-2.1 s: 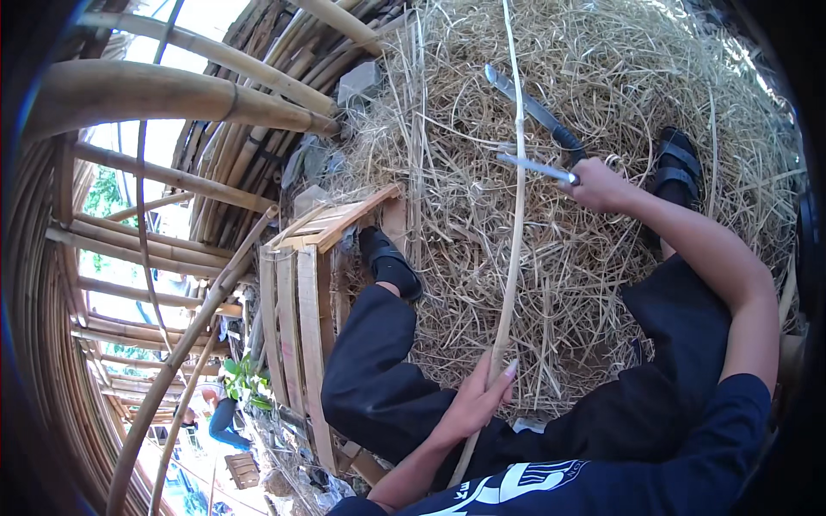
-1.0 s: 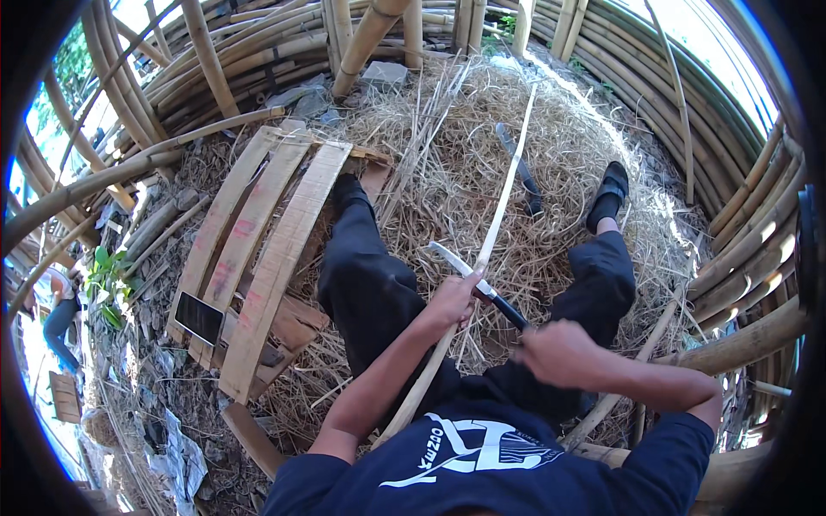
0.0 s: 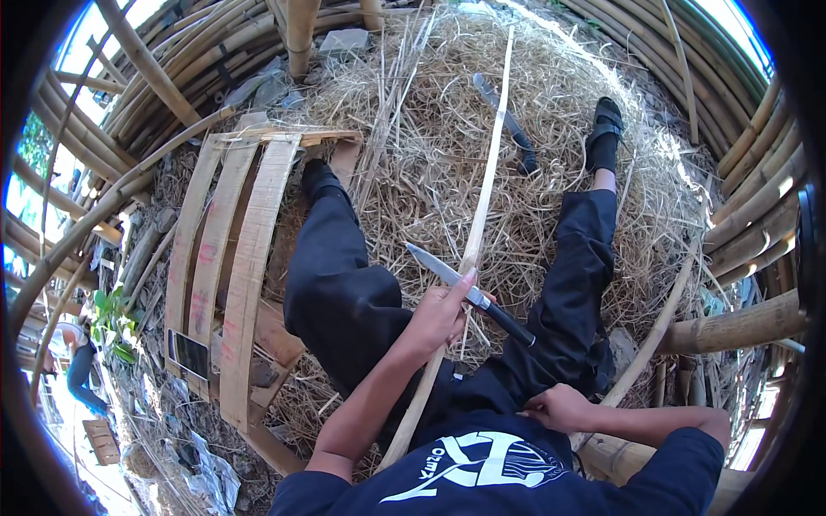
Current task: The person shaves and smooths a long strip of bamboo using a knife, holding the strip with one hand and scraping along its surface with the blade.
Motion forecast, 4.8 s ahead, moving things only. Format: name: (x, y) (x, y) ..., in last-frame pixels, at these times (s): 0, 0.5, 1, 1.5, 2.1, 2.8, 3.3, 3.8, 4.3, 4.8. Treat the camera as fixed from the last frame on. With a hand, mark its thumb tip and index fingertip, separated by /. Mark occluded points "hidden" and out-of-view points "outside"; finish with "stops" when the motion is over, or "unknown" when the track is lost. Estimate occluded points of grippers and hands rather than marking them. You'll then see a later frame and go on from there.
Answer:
knife with black handle: (474, 295) (475, 294) (478, 295) (476, 294) (476, 295) (475, 296) (475, 291) (469, 296) (477, 293) (476, 274)
left hand: (467, 274)/(487, 302) (470, 273)/(489, 302) (472, 274)/(489, 302) (469, 273)/(486, 302) (473, 275)/(489, 304) (471, 274)/(487, 303) (469, 269)/(488, 299) (464, 275)/(483, 302) (469, 271)/(489, 301) (470, 268)/(488, 282)
right hand: (528, 414)/(527, 411) (534, 426)/(528, 418) (561, 424)/(548, 424) (533, 419)/(526, 414) (531, 415)/(530, 409) (608, 180)/(617, 187) (566, 234)/(583, 229) (563, 271)/(572, 260) (596, 309)/(613, 302) (487, 305)/(491, 282)

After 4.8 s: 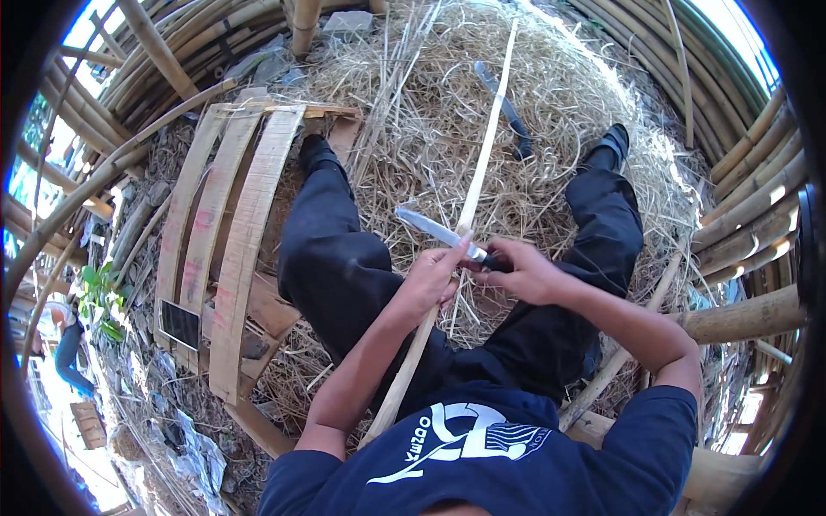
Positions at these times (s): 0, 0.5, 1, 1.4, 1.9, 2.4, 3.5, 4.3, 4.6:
long bamboo strip: (463, 228) (466, 220) (454, 184) (467, 157) (454, 146) (452, 155) (468, 160) (435, 161) (433, 177)
knife with black handle: (469, 249) (490, 221) (469, 186) (472, 169) (484, 134) (487, 141) (479, 172) (456, 155) (503, 123)
left hand: (462, 242)/(479, 258) (466, 234)/(461, 243) (465, 194)/(456, 209) (480, 166)/(465, 181) (461, 151)/(452, 170) (447, 159)/(444, 189) (484, 170)/(483, 182) (448, 172)/(439, 183) (443, 195)/(436, 196)
right hand: (478, 280)/(482, 258) (495, 230)/(506, 231) (473, 195)/(489, 199) (470, 175)/(473, 180) (481, 129)/(484, 131) (486, 142)/(494, 159) (484, 178)/(488, 180) (467, 157)/(468, 159) (506, 130)/(510, 139)

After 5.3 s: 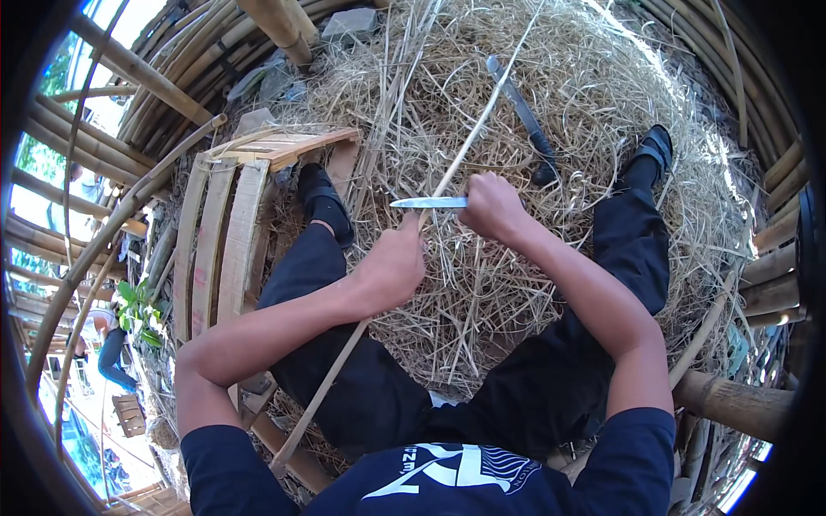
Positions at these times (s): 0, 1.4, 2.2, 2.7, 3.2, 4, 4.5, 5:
long bamboo strip: (425, 217) (454, 232) (430, 228) (438, 222) (427, 223) (415, 224) (428, 221) (415, 213)
knife with black handle: (457, 203) (509, 171) (492, 150) (494, 152) (483, 155) (467, 171) (491, 141) (461, 179)
left hand: (422, 241)/(415, 233) (475, 270)/(453, 239) (450, 256)/(430, 253) (450, 243)/(449, 244) (431, 243)/(427, 242) (418, 239)/(414, 239) (429, 237)/(426, 236) (422, 229)/(416, 229)
right hand: (470, 205)/(478, 205) (482, 156)/(486, 175) (489, 155)/(490, 165) (496, 147)/(502, 173) (491, 153)/(497, 171) (475, 176)/(485, 196) (503, 155)/(495, 165) (468, 184)/(478, 208)

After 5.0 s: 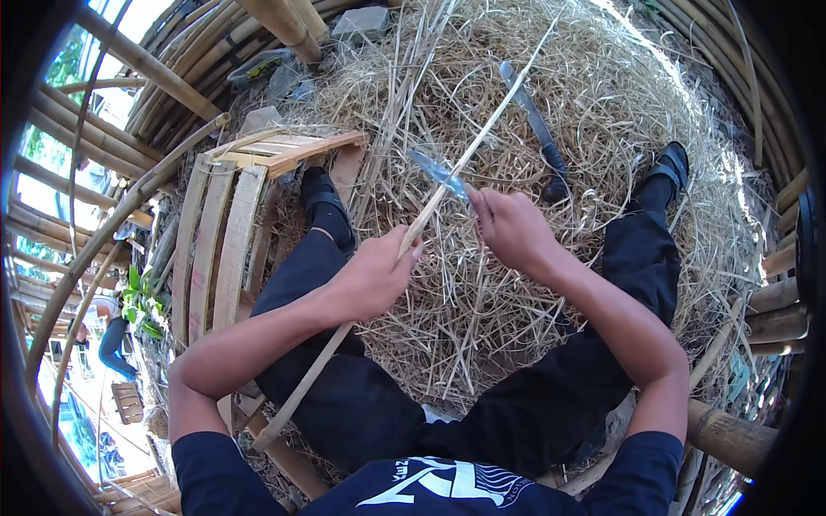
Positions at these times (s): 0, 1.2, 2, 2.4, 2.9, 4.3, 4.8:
long bamboo strip: (414, 231) (437, 233) (430, 222) (432, 224) stops
knife with black handle: (466, 196) (448, 219) (530, 214) (523, 198) (572, 229) (504, 136) (512, 113)
left hand: (420, 249)/(415, 247) (443, 262)/(442, 234) (427, 251)/(442, 243) (434, 248)/(448, 246) (435, 247)/(447, 246) (440, 250)/(440, 227) (430, 257)/(437, 242)
right hand: (473, 202)/(482, 227) (454, 202)/(468, 247) (501, 207)/(532, 231) (516, 200)/(530, 208) (559, 234)/(573, 243) (508, 134)/(512, 147) (518, 115)/(520, 127)

